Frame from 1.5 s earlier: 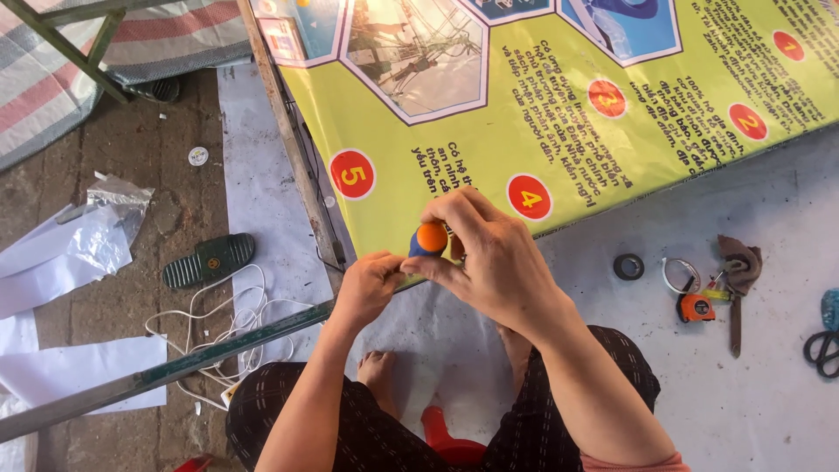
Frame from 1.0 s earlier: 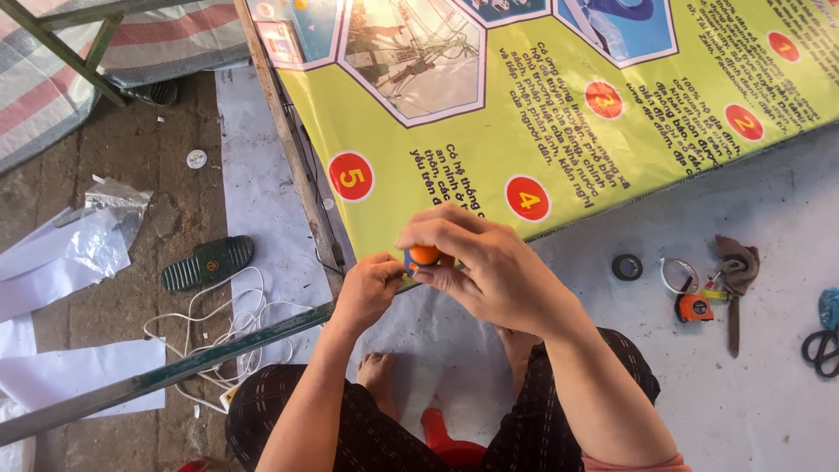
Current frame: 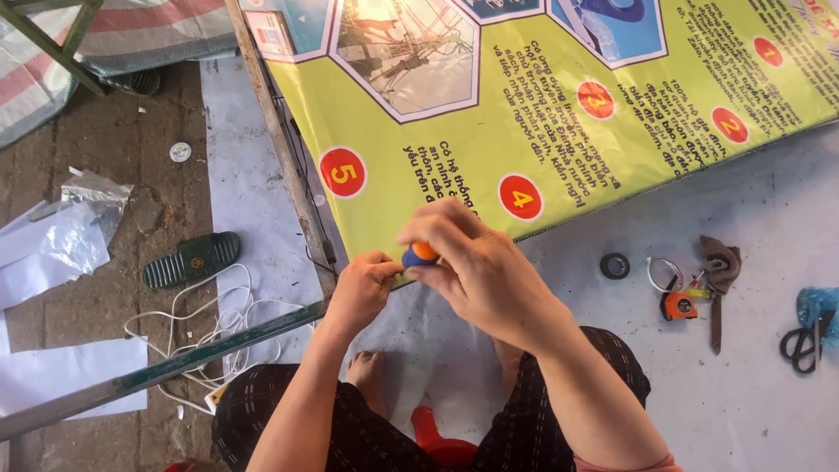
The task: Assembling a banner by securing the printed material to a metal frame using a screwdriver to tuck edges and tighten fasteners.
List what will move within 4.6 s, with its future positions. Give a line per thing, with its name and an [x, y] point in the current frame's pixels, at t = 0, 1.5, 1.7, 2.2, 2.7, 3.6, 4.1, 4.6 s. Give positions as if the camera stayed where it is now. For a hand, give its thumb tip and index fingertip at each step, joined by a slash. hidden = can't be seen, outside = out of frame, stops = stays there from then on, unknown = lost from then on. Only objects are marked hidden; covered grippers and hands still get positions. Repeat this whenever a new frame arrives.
blue and orange screwdriver: [418, 257] [432, 248] [428, 256] [437, 236] [440, 227] [440, 234] [435, 241] [431, 244]
left hand: [393, 280]/[404, 280] [392, 275]/[409, 273] [397, 277]/[409, 271] [409, 270]/[410, 268] [399, 270]/[406, 268] [391, 282]/[398, 271] unknown
right hand: [406, 268]/[404, 235] [416, 267]/[417, 224] [418, 271]/[419, 235] [418, 249]/[431, 212] [429, 232]/[434, 201] [421, 247]/[431, 209] [431, 247]/[425, 205] [428, 256]/[418, 209]

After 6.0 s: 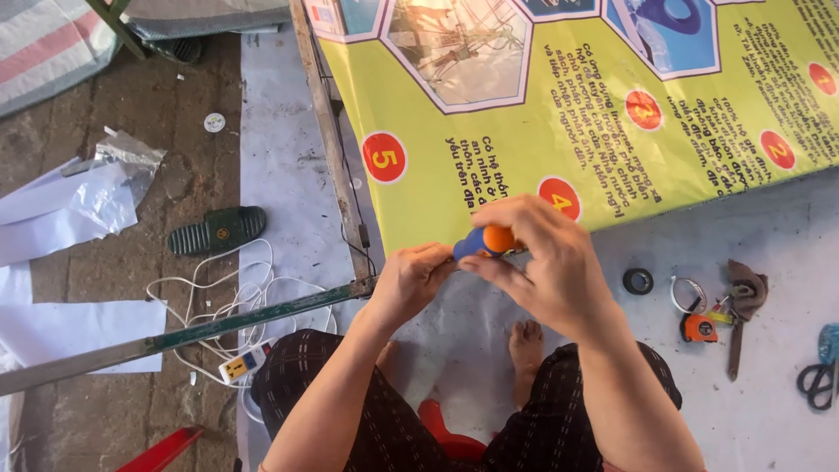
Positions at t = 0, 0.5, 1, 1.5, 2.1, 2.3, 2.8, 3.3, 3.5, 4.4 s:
blue and orange screwdriver: [477, 243] [488, 236] [485, 228] [510, 231] [540, 264] [552, 254] [530, 278] [452, 275] [433, 281] [462, 248]
left hand: [455, 261]/[458, 261] [452, 263]/[455, 261] [438, 273]/[441, 265] [437, 288]/[446, 262] [485, 451]/[491, 412] [494, 465]/[503, 422] [454, 322]/[448, 295] [429, 276]/[443, 250] [434, 280]/[445, 262] [435, 282]/[444, 264]
right hand: [465, 257]/[472, 219] [467, 254]/[486, 211] [477, 235]/[484, 199] [489, 226]/[525, 204] [557, 274]/[569, 248] [573, 265]/[583, 240] [531, 269]/[544, 256] [452, 234]/[451, 243] [427, 241]/[430, 259] [460, 246]/[460, 216]

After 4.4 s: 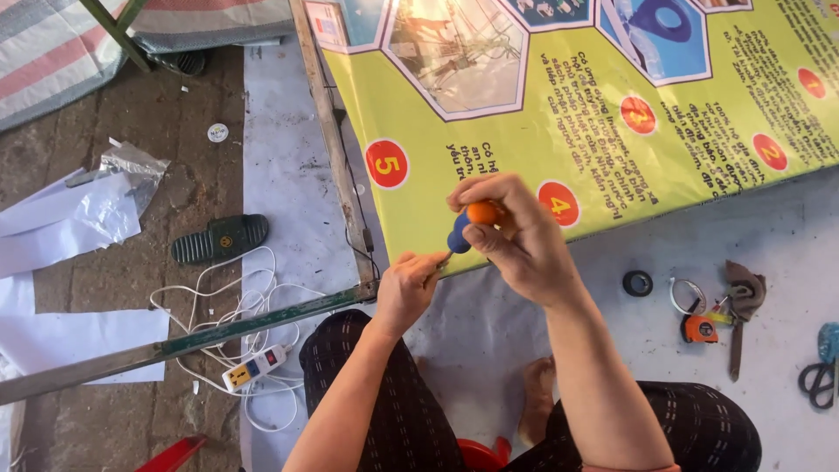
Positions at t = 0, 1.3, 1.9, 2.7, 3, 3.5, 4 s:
blue and orange screwdriver: [464, 231] [472, 228] [472, 231] [469, 235] [485, 236] [453, 255] [483, 230]
right hand: [462, 228]/[462, 200] [453, 229]/[476, 207] [441, 238]/[469, 211] [483, 230]/[453, 216] [446, 238]/[487, 217] [418, 266]/[442, 244] [465, 214]/[472, 217]

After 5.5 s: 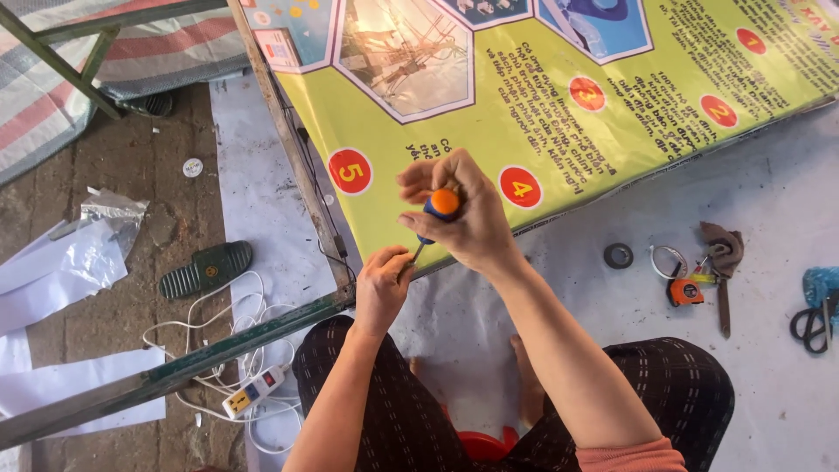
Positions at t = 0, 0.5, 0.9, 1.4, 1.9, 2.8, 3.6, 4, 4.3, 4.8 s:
blue and orange screwdriver: [434, 216] [417, 214] [434, 216] [431, 226] [444, 230] [451, 227] [450, 221] [441, 227] [437, 228] [445, 220]
right hand: [400, 216]/[432, 192] [398, 223]/[399, 199] [406, 224]/[409, 206] [393, 227]/[427, 210] [430, 248]/[446, 204] [454, 239]/[442, 197] [444, 240]/[451, 194] [440, 241]/[436, 200] [436, 246]/[427, 202] [427, 238]/[436, 196]

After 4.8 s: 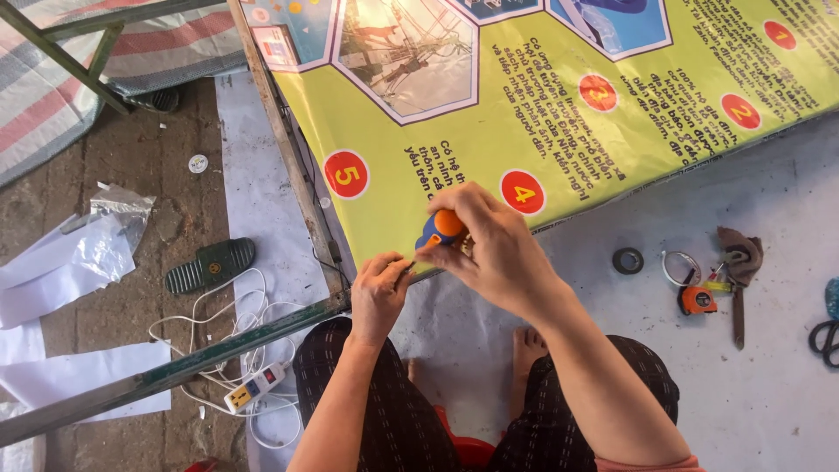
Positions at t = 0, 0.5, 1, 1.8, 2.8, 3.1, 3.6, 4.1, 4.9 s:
blue and orange screwdriver: [438, 233] [426, 245] [426, 249] [432, 227] [414, 237] [410, 232] [414, 228] [401, 238] [414, 244]
left hand: [411, 272]/[409, 265] [413, 271]/[408, 267] [409, 272]/[408, 265] [400, 277]/[404, 269] [402, 276]/[403, 270] [402, 275]/[403, 269] [407, 278]/[407, 272] [388, 271]/[376, 217] [420, 249]/[424, 226]
right hand: [419, 252]/[428, 208] [414, 264]/[410, 223] [413, 274]/[407, 223] [412, 246]/[422, 205] [393, 255]/[410, 217] [390, 251]/[404, 213] [392, 242]/[404, 207] [386, 250]/[397, 225] [398, 265]/[396, 231]

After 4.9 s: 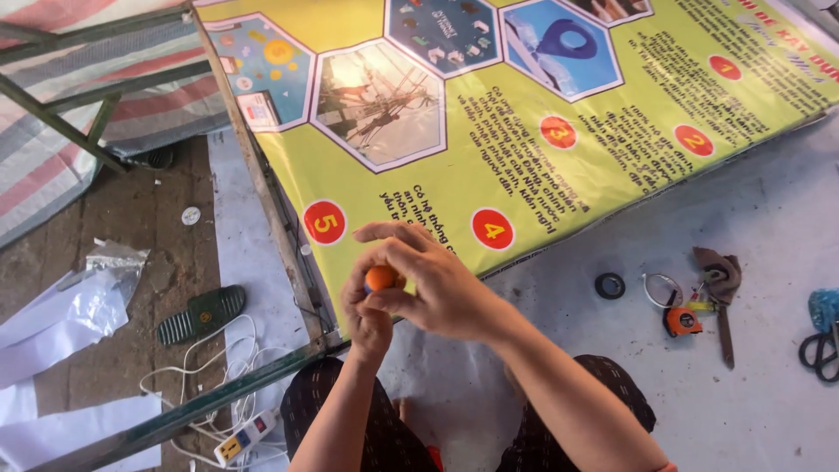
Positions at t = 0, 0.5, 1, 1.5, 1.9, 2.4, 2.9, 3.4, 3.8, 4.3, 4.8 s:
blue and orange screwdriver: [379, 281] [375, 282] [374, 290] [389, 261] [393, 271] [383, 273] [390, 274] [379, 283] [379, 285] [384, 283] [370, 312]
left hand: [387, 285]/[392, 261] [406, 296]/[401, 290] [409, 283]/[397, 285] [420, 273]/[413, 264] [406, 279]/[410, 269] [390, 318]/[383, 306] [390, 313]/[386, 308] [389, 310]/[383, 307] [390, 309]/[382, 306] [393, 315]/[385, 310] [399, 315]/[402, 310]
right hand: [359, 303]/[357, 270] [360, 304]/[359, 278] [348, 321]/[352, 277] [365, 288]/[361, 245] [374, 292]/[374, 255] [379, 287]/[366, 252] [383, 288]/[379, 257] [376, 293]/[362, 267] [373, 299]/[366, 273] [367, 300]/[380, 269] [374, 339]/[365, 303]

